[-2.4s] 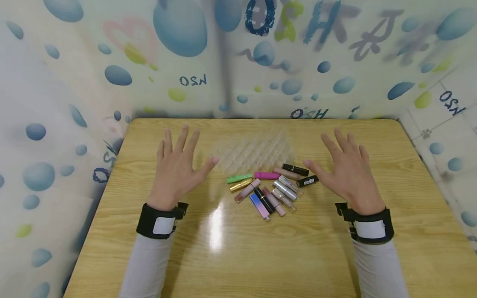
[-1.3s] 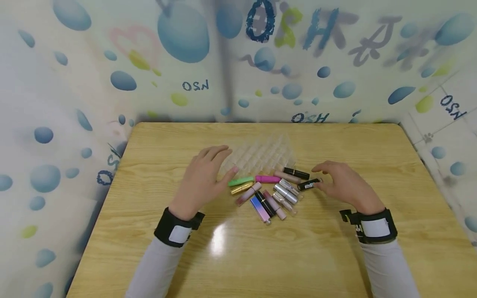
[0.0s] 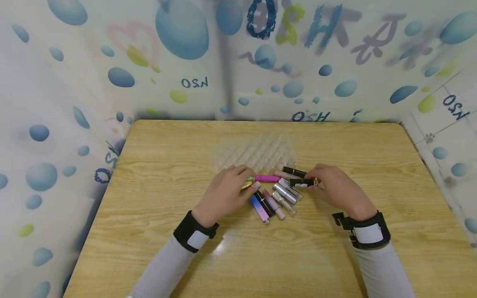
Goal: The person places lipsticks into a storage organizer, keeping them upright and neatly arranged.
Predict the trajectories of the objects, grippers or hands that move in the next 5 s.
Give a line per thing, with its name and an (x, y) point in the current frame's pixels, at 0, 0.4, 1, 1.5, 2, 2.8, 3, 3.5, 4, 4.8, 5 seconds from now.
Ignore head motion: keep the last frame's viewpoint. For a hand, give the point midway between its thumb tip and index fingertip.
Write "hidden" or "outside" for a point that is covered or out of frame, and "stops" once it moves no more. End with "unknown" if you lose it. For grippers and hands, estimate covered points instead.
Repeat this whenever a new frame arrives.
black lipstick with white label: (301, 183) (292, 182) (277, 190) (272, 192) (272, 192) (269, 193) (270, 194) (272, 194) (278, 170) (285, 141) (285, 136)
left hand: (253, 181) (254, 183) (265, 187) (264, 192) (265, 193) (268, 197) (268, 199) (255, 180) (230, 162) stops
right hand: (303, 185) (293, 186) (280, 193) (275, 195) (276, 193) (270, 193) (269, 194) (270, 190) (277, 168) (284, 137) (284, 131)

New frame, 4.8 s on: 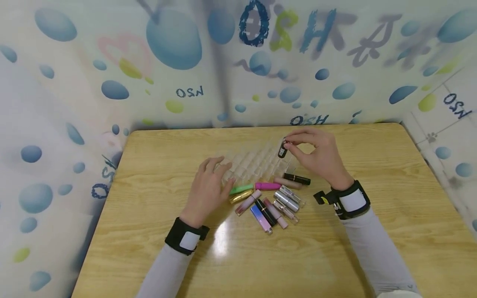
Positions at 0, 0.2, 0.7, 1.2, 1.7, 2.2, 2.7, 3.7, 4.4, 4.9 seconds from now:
left hand: (228, 172) (229, 172) (228, 172) (229, 172) (228, 171) (229, 171) (228, 172) (228, 172) (253, 185) (262, 194)
right hand: (282, 144) (282, 139) (282, 135) (280, 138) (280, 143) (278, 144) (278, 147) (294, 155) (300, 180) (301, 179)

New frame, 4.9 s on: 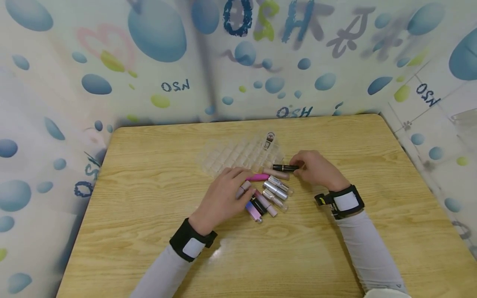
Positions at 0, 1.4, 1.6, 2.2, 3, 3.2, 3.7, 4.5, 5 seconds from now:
black lipstick with gold band: (285, 168) (273, 175) (269, 178) (263, 182) stops
right hand: (289, 169) (277, 178) (273, 180) (267, 183) (265, 180) (264, 179) (260, 179) stops

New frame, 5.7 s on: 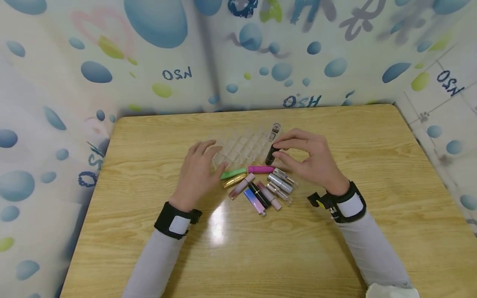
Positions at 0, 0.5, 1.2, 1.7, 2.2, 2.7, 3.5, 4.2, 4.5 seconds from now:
black lipstick with gold band: (271, 154) (276, 141) (282, 133) (280, 136) (278, 139) (277, 141) stops
right hand: (271, 153) (276, 136) (280, 128) (277, 130) (276, 133) (276, 136) stops

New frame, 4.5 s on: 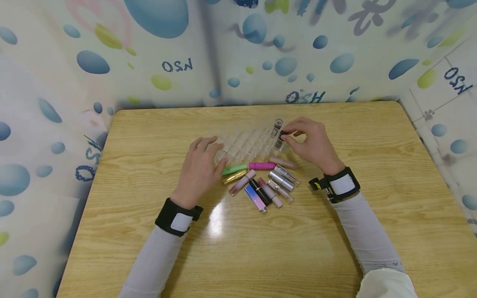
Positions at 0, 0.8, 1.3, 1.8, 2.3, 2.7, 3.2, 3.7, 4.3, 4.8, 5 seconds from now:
nude beige lipstick: (282, 163) (282, 163) (282, 163) (282, 163) (282, 163) (283, 163) (282, 163) (277, 166) (264, 175) (261, 177) (261, 178)
left hand: (221, 153) (228, 154) (247, 165) (252, 174) (253, 177) (252, 178) (251, 177) (251, 176) (252, 177) stops
right hand: (279, 135) (284, 136) (286, 152) (284, 166) (283, 167) (284, 165) (283, 166) (278, 169) (266, 176) (262, 177) (262, 177)

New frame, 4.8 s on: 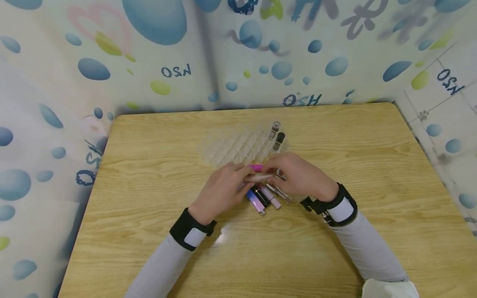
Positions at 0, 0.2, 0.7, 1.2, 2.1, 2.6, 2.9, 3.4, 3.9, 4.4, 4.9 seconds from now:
nude beige lipstick: (259, 178) (259, 179) (259, 178) (257, 176) (261, 166) (266, 151) (266, 137) (266, 120) (267, 115) (266, 120) (264, 128)
left hand: (250, 181) (250, 182) (251, 183) (253, 182) (239, 164) (225, 159) stops
right hand: (260, 179) (260, 179) (257, 177) (253, 176) (260, 164) (265, 145) (264, 133) (264, 114) (265, 108) (264, 114) (262, 120)

